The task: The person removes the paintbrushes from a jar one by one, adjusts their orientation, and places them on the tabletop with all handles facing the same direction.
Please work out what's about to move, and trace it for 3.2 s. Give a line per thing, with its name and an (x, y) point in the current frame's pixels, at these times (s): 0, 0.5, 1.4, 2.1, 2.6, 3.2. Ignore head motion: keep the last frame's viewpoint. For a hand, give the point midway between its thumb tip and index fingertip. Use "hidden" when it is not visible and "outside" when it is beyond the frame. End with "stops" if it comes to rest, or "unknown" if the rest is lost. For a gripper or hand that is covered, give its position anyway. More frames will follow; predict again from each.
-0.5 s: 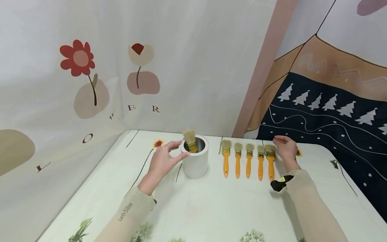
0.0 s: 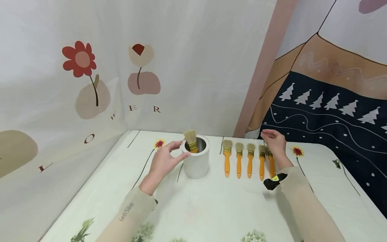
paintbrush with orange handle: (193, 145) (193, 145) (193, 144) (192, 145) (197, 138) (219, 117)
right hand: (258, 132) (234, 126) (186, 133) (187, 135) (193, 125) (223, 98)

